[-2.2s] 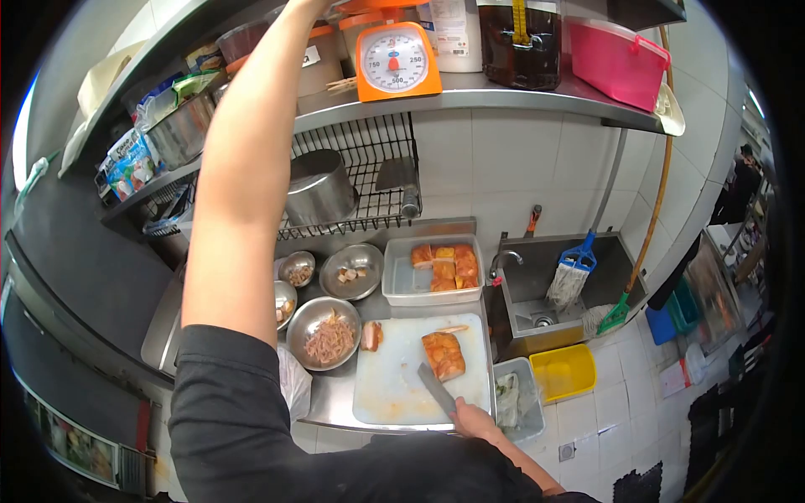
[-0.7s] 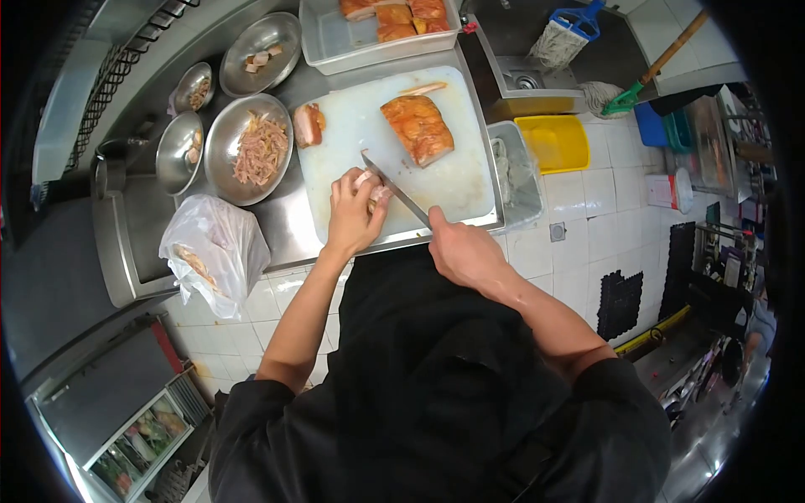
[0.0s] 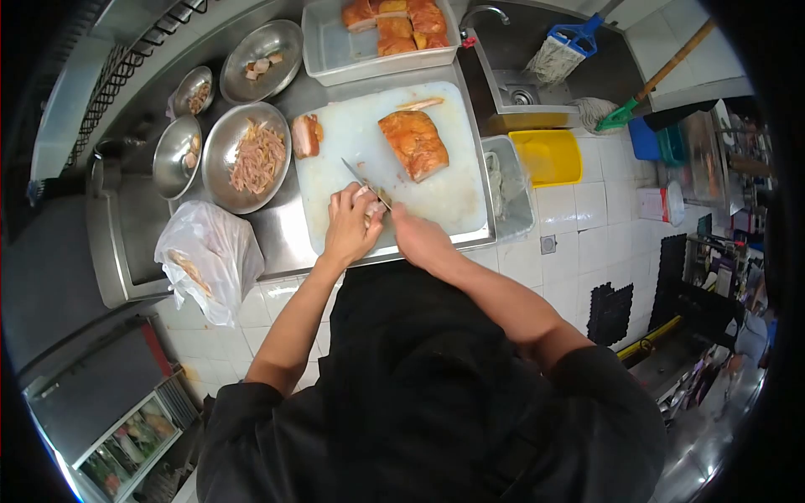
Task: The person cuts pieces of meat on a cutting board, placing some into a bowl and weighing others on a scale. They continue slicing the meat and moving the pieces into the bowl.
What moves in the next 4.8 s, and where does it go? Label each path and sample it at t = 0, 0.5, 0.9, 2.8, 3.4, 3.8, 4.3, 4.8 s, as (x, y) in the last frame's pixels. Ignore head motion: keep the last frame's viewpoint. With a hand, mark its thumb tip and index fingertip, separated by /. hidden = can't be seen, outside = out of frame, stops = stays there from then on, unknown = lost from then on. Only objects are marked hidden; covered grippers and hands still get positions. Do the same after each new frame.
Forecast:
kitchen cleaver: (370, 186) (392, 185) (401, 201) (402, 197) (401, 197) (428, 195) (410, 192) (386, 189)
square block of pork: (370, 205) (335, 191) hidden hidden (359, 15) (359, 24) stops
small pork trimming: hidden hidden hidden (392, 177) (392, 177) (392, 177) (376, 200) (374, 201)
left hand: (378, 212)/(372, 191) (320, 191)/(338, 173) unknown
right hand: (405, 227)/(404, 217) (427, 220)/(428, 208) (433, 221)/(437, 212) (436, 224)/(442, 216) (434, 233)/(440, 226) (451, 235)/(459, 235) (443, 230)/(447, 224) (422, 233)/(423, 220)

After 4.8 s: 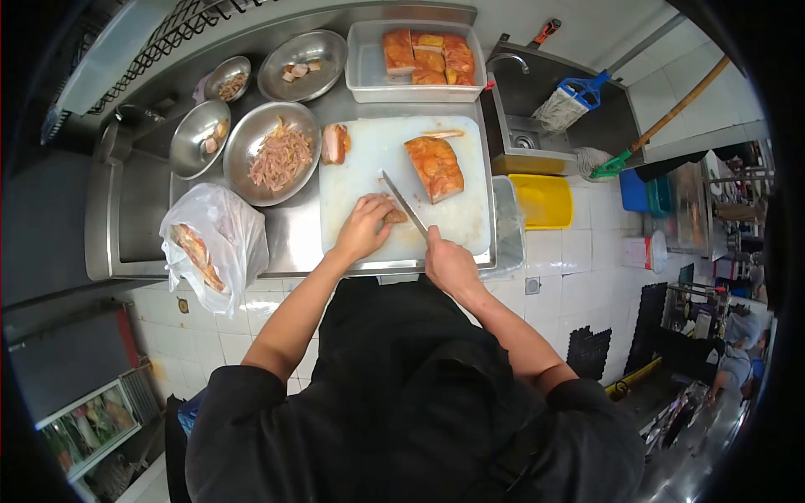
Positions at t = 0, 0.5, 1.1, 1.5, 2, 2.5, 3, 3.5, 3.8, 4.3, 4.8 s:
kitchen cleaver: (405, 205) (397, 202) (394, 207) (382, 195) (391, 204) (385, 192) (379, 192) (378, 189) (375, 185) (374, 184) (427, 222)
left hand: (388, 222)/(392, 204) (382, 211)/(391, 205) (379, 216)/(389, 215) (375, 214)/(384, 213) (375, 213)/(383, 213) (375, 212)/(385, 212) (371, 208)/(377, 209) (372, 213)/(379, 216) (371, 212)/(376, 213) (368, 210)/(374, 210) (390, 204)/(374, 187)
right hand: (432, 249)/(434, 238) (422, 247)/(424, 235) (422, 253)/(422, 249) (411, 238)/(412, 234) (418, 241)/(417, 236) (415, 231)/(415, 223) (405, 230)/(407, 224) (401, 229)/(402, 219) (397, 224)/(399, 215) (391, 218)/(398, 202) (434, 247)/(441, 245)

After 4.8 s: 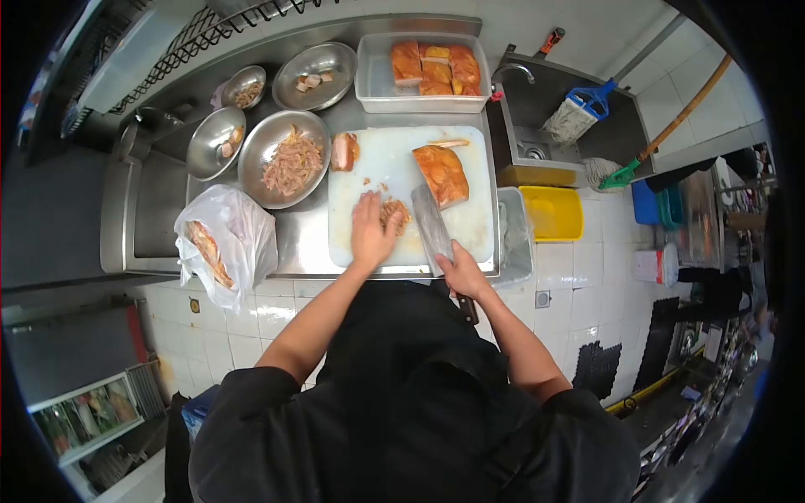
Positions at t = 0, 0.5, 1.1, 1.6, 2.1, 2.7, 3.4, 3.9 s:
kitchen cleaver: (431, 229) (430, 227) (423, 228) (341, 211) (404, 227) (490, 202) (492, 224) (484, 208)
small pork trimming: (395, 214) (412, 211) (412, 211) (304, 186) (300, 163) hidden hidden hidden
large orange-skinned pork slab: (441, 175) (441, 175) (441, 175) (441, 175) (441, 175) (446, 181) (420, 200) (408, 171)
left hand: (396, 211)/(381, 194) (414, 198)/(391, 184) (418, 202)/(395, 187) (281, 176)/(290, 167) (311, 163)/(309, 149) (441, 174)/(437, 147) (424, 219)/(431, 176) (425, 164)/(418, 150)
right hand: (437, 253)/(445, 252) (430, 254)/(435, 248) (421, 255)/(425, 249) (388, 246)/(384, 232) (427, 260)/(432, 251) (489, 245)/(494, 243) (499, 257)/(503, 252) (486, 243)/(491, 241)

